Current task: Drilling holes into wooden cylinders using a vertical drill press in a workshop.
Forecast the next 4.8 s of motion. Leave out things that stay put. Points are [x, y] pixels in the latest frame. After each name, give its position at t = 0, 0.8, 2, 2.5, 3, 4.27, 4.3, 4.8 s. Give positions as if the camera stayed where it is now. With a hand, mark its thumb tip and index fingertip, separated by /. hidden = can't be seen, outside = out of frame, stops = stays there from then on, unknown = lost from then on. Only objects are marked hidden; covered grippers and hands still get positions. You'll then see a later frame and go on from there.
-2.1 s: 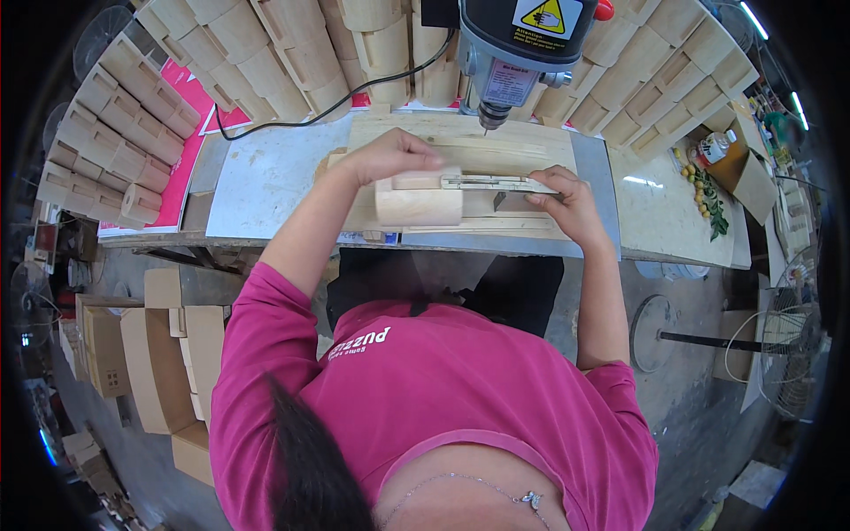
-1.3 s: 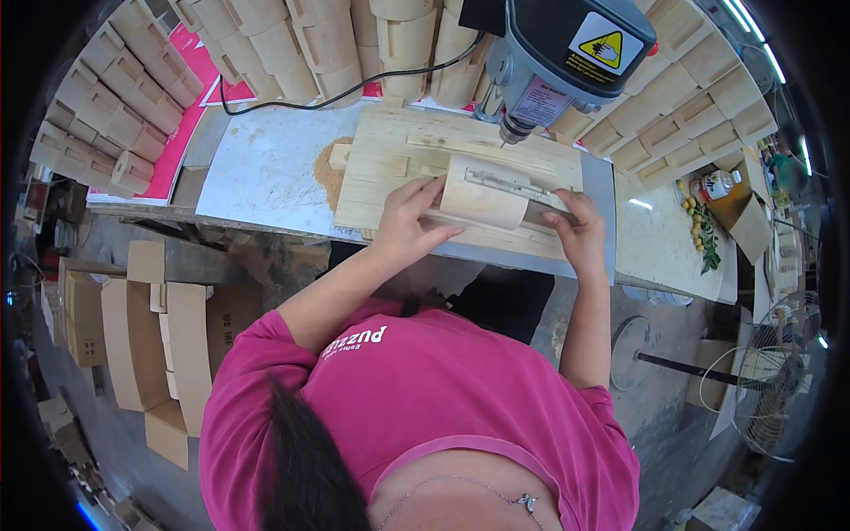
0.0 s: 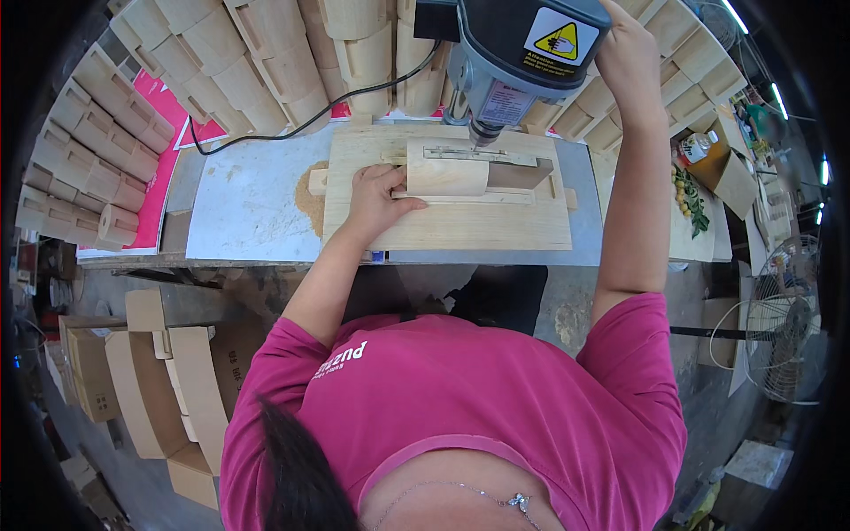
slotted wooden cylinder: [448, 167] [448, 168] [476, 170] [470, 168] [475, 167] [407, 222] [415, 224] [451, 208]
wooden drilling jig with metal guide: [510, 177] [509, 178] [527, 178] [530, 177] [530, 177] [499, 239] [500, 239] [513, 228]
drill press feed lever with red knob: [611, 24] [555, 150] [558, 151] [620, 77] [606, 25] stops
left hand: [421, 207]/[414, 180] [420, 209]/[409, 188] [447, 208]/[440, 180] [448, 208]/[439, 178] [453, 201]/[441, 177] [376, 194]/[376, 216] [382, 193]/[383, 215] [421, 253]/[408, 206]
right hand: [594, 2]/[587, 17] [541, 164]/[539, 157] [550, 167]/[543, 162] [614, 55]/[606, 53] [543, 162]/[548, 140] [537, 240]/[537, 222] [533, 238]/[534, 221] [528, 227]/[543, 202]

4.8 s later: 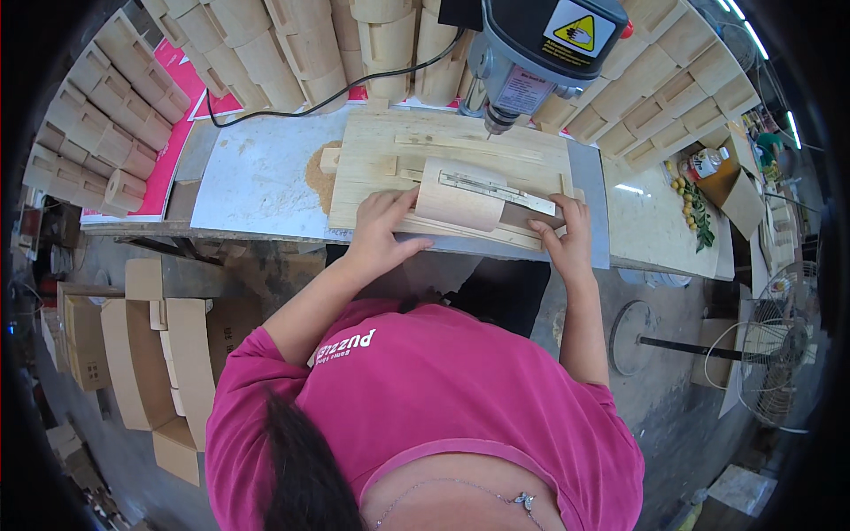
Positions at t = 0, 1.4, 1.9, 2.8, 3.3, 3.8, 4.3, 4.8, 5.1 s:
slotted wooden cylinder: [461, 195] [461, 157] [456, 158] [487, 161] [484, 162] [486, 162] [487, 159] [419, 200] [330, 196]
wooden drilling jig with metal guide: [521, 220] [522, 172] [518, 171] [545, 175] [542, 175] [543, 175] [544, 174] [510, 247] [498, 271]
drill press feed lever with red knob: [627, 29] [633, 33] [596, 120] [618, 39] [585, 132] [590, 127] [621, 29] [629, 33] [629, 33]
left hand: [427, 237]/[418, 190] [426, 193]/[422, 159] [423, 193]/[421, 159] [453, 194]/[448, 161] [451, 195]/[445, 164] [452, 195]/[445, 162] [456, 192]/[449, 162] [385, 212]/[382, 190] [298, 175]/[304, 182]
right hand: [535, 221]/[552, 198] [639, 17]/[628, 16] [602, 124]/[600, 123] outside/[613, 14] [585, 145]/[577, 148] [592, 134]/[589, 128] [612, 56]/[598, 50] [540, 222]/[536, 218] [523, 248]/[521, 249]

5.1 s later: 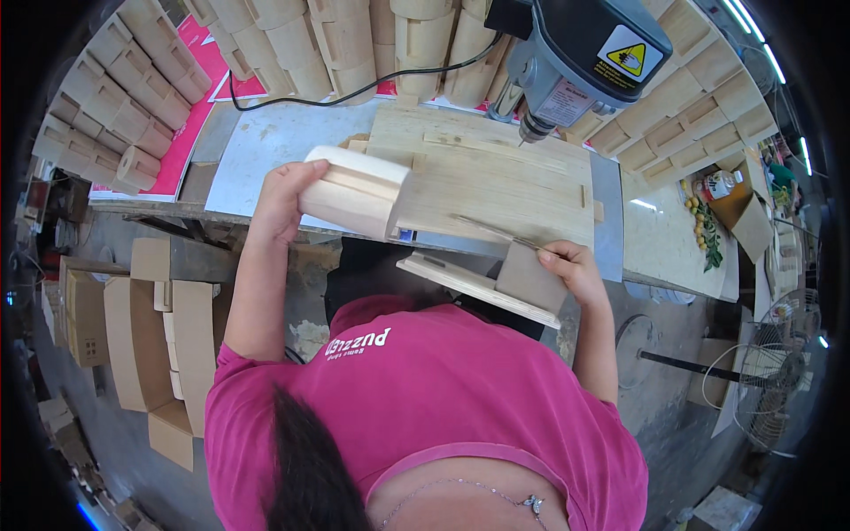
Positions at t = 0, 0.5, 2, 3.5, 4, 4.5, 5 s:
slotted wooden cylinder: [355, 191] [387, 187] [484, 161] [489, 162] [509, 164] stops
wooden drilling jig with metal guide: [515, 276] [527, 244] [542, 179] [546, 181] [564, 183] [557, 183] [567, 184]
drill press feed lever with red knob: [660, 53] [660, 53] [660, 53] [653, 98] [659, 102] [591, 162] [666, 66]
left hand: [323, 168]/[327, 175] [351, 158]/[356, 170] [447, 194]/[446, 158] [455, 195]/[454, 160] [473, 197]/[469, 163] stops
right hand: [541, 256]/[538, 256] [574, 257]/[579, 236] [576, 158]/[588, 133] [659, 69]/[655, 81] [661, 77]/[659, 91] [577, 173]/[578, 167] [655, 43]/[648, 57]

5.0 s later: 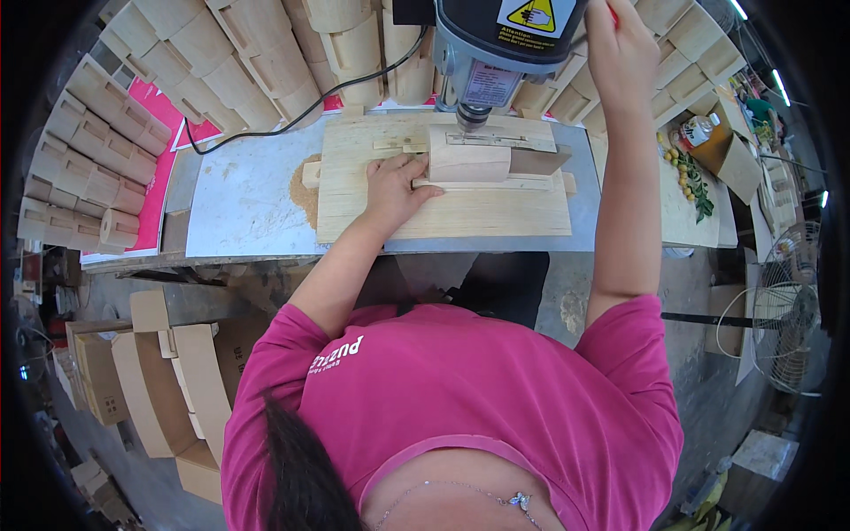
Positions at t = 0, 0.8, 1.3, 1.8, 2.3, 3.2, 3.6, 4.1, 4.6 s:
slotted wooden cylinder: [469, 154] [365, 197] [225, 209] [209, 219] [202, 221] [101, 218] [92, 223] stops
wooden drilling jig with metal guide: [530, 163] [492, 234] [489, 238] [492, 235] [503, 229] [506, 241] [497, 243] [489, 246] [481, 247]
left hand: [436, 195]/[426, 161] [335, 207]/[329, 204] [179, 226]/[202, 215] [219, 229]/[196, 222] [211, 234]/[182, 239] [107, 218]/[92, 237] [117, 185]/[99, 203] [170, 41]/[131, 44] [150, 88]/[133, 94]
right hand: outside/[581, 13] [524, 204]/[518, 199] [514, 205]/[510, 208] [519, 207]/[515, 206] [529, 209]/[525, 206] [530, 216]/[529, 214] [517, 220]/[516, 217] [509, 223]/[508, 221] [508, 225]/[507, 224]

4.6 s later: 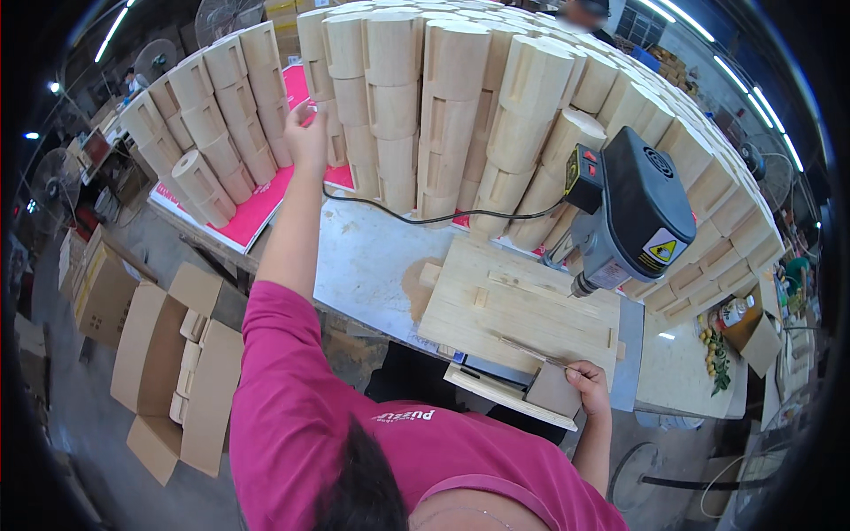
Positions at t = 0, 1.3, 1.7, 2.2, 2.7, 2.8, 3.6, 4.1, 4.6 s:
slotted wooden cylinder: [345, 46] [437, 230] [501, 332] [503, 336] [543, 346] [543, 343] [540, 304] stops
wooden drilling jig with metal guide: [539, 385] [556, 382] [567, 360] [566, 361] [574, 364] [574, 365] [579, 324] [581, 326] [589, 317]
drill press feed lever with red knob: hidden [687, 220] [687, 220] [687, 220] [687, 220] [687, 220] [690, 219] [692, 218] [666, 293]
left hand: [327, 109]/[306, 101] [396, 239]/[390, 182] [474, 341]/[483, 288] [472, 353]/[493, 303] [516, 367]/[529, 308] [514, 359]/[514, 300] [504, 328]/[507, 298] [501, 330]/[507, 303] [508, 324]/[500, 309]
right hand: [568, 373]/[566, 373] [598, 379]/[599, 368] [594, 367]/[597, 355] [597, 363]/[598, 350] [586, 367]/[589, 351] [586, 369]/[595, 349] [587, 326]/[598, 317] [692, 194]/[682, 206] [676, 293]/[670, 283]

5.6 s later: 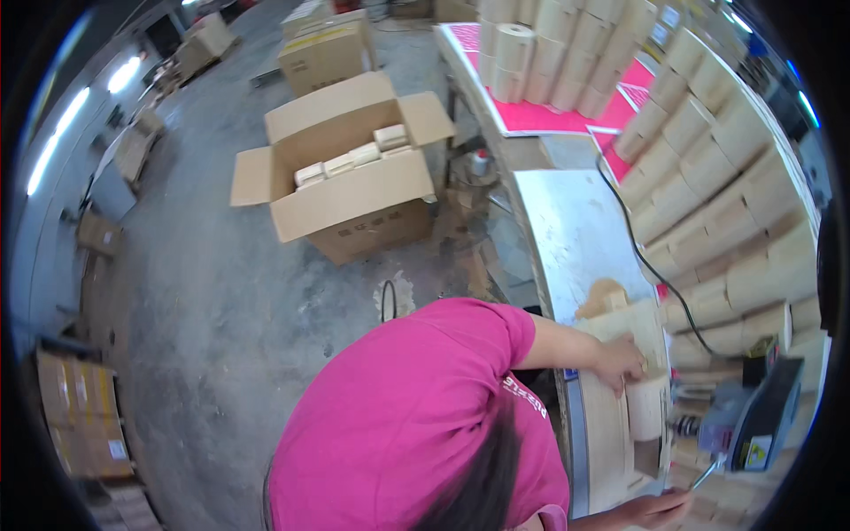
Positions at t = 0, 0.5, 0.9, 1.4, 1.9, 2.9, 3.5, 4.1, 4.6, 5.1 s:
slotted wooden cylinder: [647, 409] [642, 421] [640, 419] [645, 425] [644, 420] [597, 351] [596, 425] [641, 407] [640, 397] [637, 395]
wooden drilling jig with metal guide: [645, 455] [642, 465] [641, 464] [646, 467] [643, 467] [568, 468] [585, 473] [638, 453] [642, 445] [640, 445]
drill press feed lever with red knob: [696, 483] [763, 466] [697, 482] [680, 475] [767, 457] [764, 460] hidden hidden hidden [718, 484]
left hand: [612, 397]/[629, 383] [610, 408]/[630, 394] [608, 407]/[629, 393] [610, 418]/[628, 400] [610, 407]/[631, 393] [619, 319]/[605, 325] [610, 399]/[593, 397] [601, 400]/[634, 377] [605, 388]/[632, 371] [602, 387]/[630, 373]
right hand: [686, 487]/[683, 482] [769, 452]/[765, 450] [694, 488]/[692, 484] [663, 474]/[665, 471] [776, 442]/[772, 442] [590, 497]/[597, 492] [594, 483]/[607, 475] [638, 455]/[656, 452] [720, 468]/[736, 462] [734, 476]/[731, 477]

